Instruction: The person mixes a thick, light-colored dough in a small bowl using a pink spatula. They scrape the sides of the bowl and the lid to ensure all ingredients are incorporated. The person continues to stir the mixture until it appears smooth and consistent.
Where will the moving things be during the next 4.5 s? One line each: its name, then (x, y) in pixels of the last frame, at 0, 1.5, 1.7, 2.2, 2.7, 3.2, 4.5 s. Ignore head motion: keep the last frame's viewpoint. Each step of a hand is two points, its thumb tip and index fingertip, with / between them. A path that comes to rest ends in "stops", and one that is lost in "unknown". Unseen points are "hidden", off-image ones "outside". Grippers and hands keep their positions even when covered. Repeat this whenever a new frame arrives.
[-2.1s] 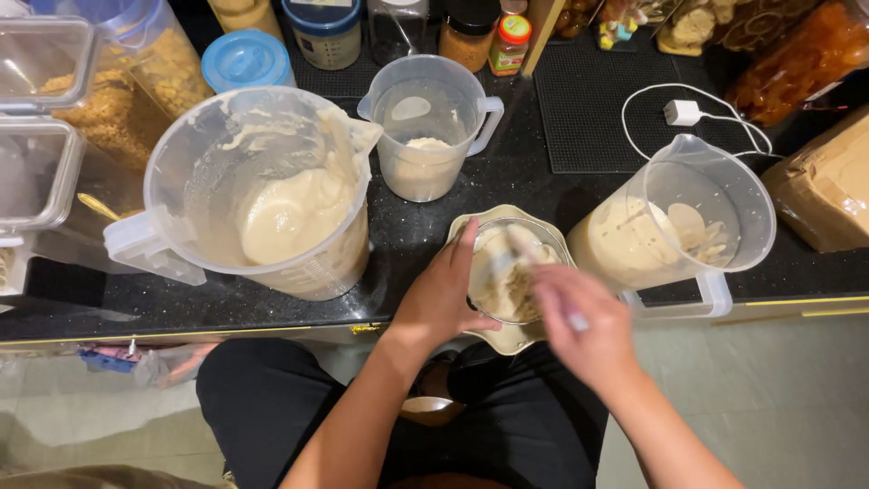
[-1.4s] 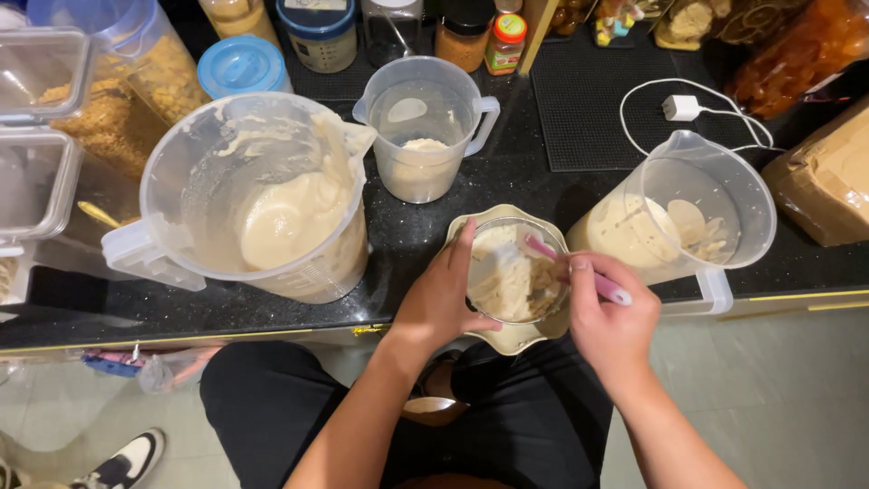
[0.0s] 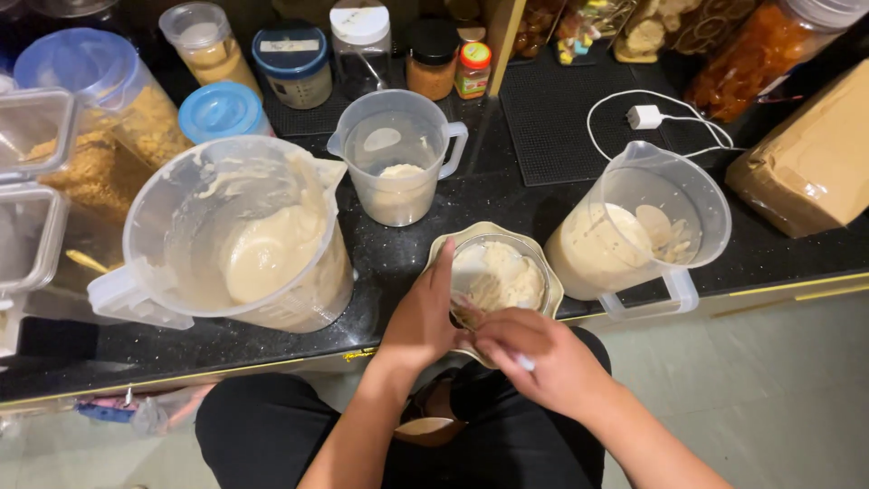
pink spatula: (486, 334) (495, 343) (524, 308) (512, 323) (527, 340) (541, 323) (518, 357)
left hand: (468, 334)/(448, 240) (488, 338)/(438, 252) (494, 340)/(437, 250) (485, 345)/(443, 242) stops
right hand: (483, 347)/(475, 338) (495, 363)/(483, 354) (523, 336)/(514, 326) (525, 318)/(514, 325) (532, 343)/(521, 345) (546, 317)/(537, 324) (519, 373)/(510, 367)

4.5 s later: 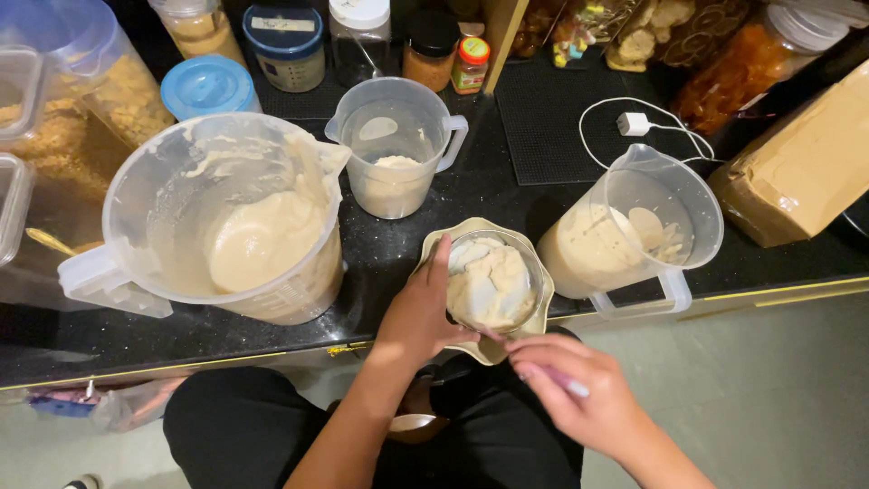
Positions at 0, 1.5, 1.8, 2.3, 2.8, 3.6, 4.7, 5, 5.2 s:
pink spatula: (519, 353) (480, 323) (531, 309) (507, 353) (525, 352) (504, 302) (558, 304) (558, 296) (535, 301)
right hand: (520, 369)/(510, 363) (482, 344)/(474, 333) (544, 312)/(533, 315) (508, 379)/(500, 368) (524, 369)/(515, 362) (504, 331)/(493, 320) (567, 306)/(556, 309) (563, 294)/(557, 295) (530, 321)/(525, 314)

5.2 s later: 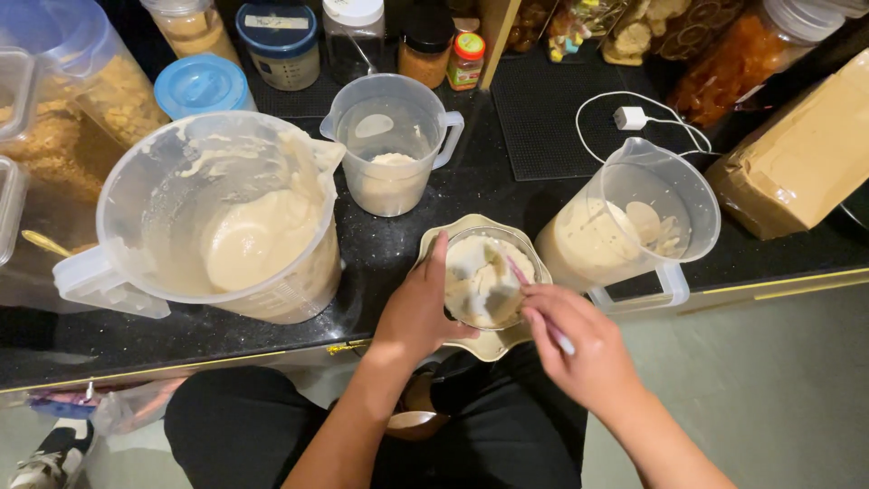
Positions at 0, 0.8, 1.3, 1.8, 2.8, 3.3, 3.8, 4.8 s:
pink spatula: (532, 296) (515, 321) (529, 324) (533, 295) (552, 288) (514, 303) (525, 309) (542, 267)
right hand: (527, 316)/(523, 309) (532, 311)/(516, 323) (542, 324)/(529, 341) (538, 300)/(530, 300) (554, 293)/(545, 289) (518, 299)/(509, 311) (537, 306)/(527, 317) (548, 265)/(537, 271)

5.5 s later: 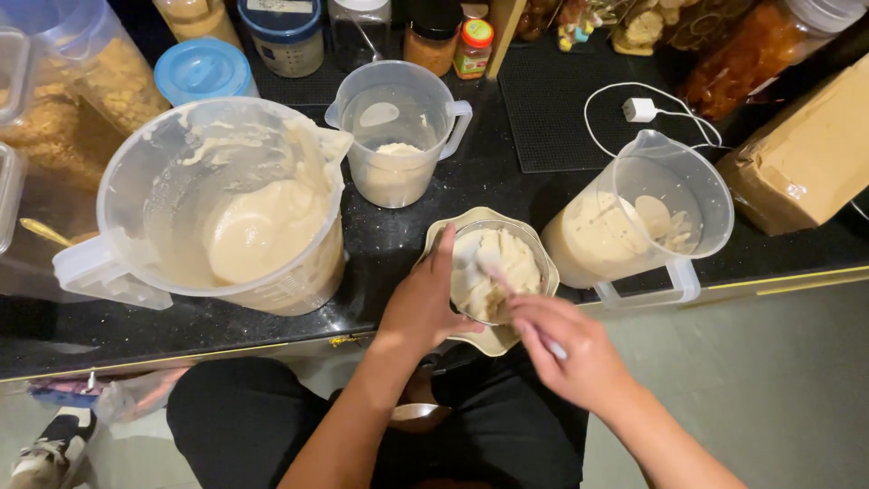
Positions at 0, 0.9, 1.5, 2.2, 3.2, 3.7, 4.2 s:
pink spatula: (516, 302) (506, 334) (524, 319) (565, 285) (539, 266) (503, 290) (503, 336)
right hand: (518, 328)/(508, 317) (507, 344)/(497, 337) (533, 326)/(524, 324) (558, 285)/(548, 287) (547, 272)/(537, 267) (507, 316)/(493, 292) (510, 367)/(490, 356)

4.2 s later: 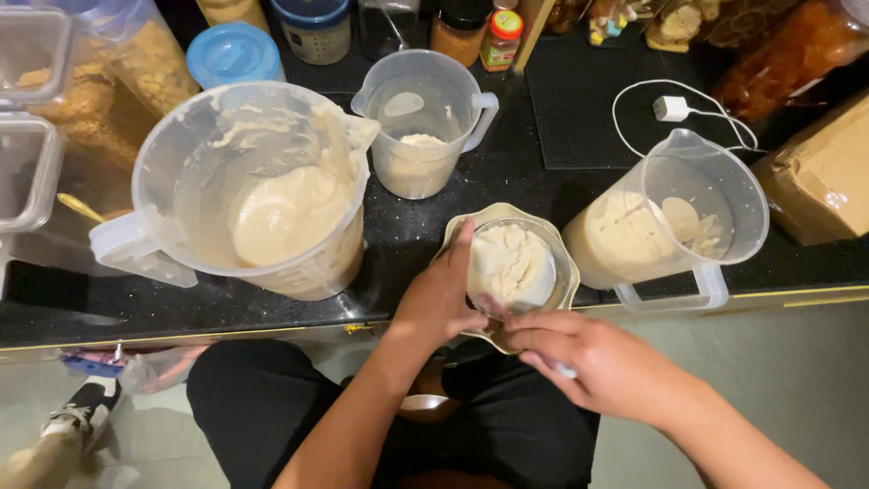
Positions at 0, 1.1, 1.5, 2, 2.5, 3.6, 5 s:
pink spatula: (519, 333) (541, 321) (567, 299) (514, 322) (571, 296) (542, 317) (551, 302)
right hand: (525, 364)/(505, 351) (543, 337)/(529, 324) (564, 324)/(555, 310) (507, 343)/(495, 333) (570, 315)/(561, 306) (542, 331)/(533, 322) (564, 296)/(550, 297)

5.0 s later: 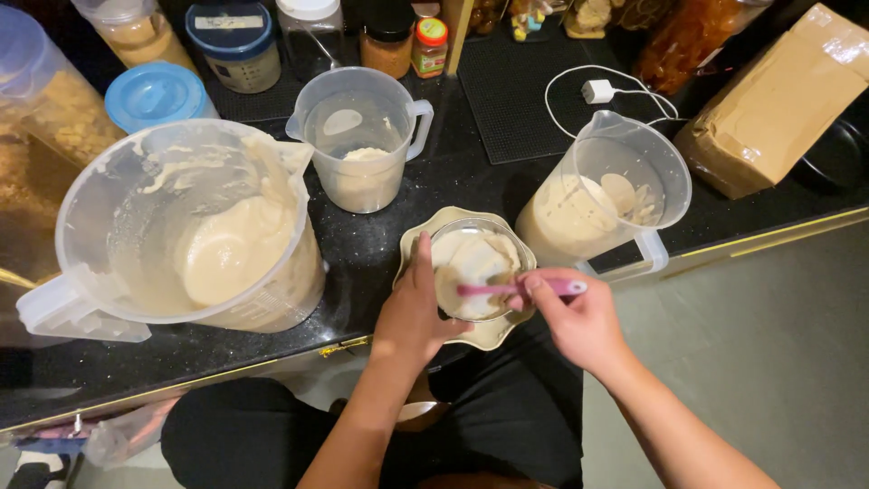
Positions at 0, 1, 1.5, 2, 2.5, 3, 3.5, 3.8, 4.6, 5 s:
pink spatula: (511, 289) (487, 335) (487, 284) (510, 318) (514, 316) (503, 317) (511, 274) (518, 275) (511, 275) (518, 295)
right hand: (521, 282)/(509, 285) (489, 364)/(476, 344) (497, 311)/(477, 300) (521, 323)/(508, 332) (517, 329)/(506, 325) (501, 351)/(492, 336) (511, 297)/(501, 290) (520, 299)/(512, 286) (503, 267)/(512, 264) (541, 280)/(529, 287)

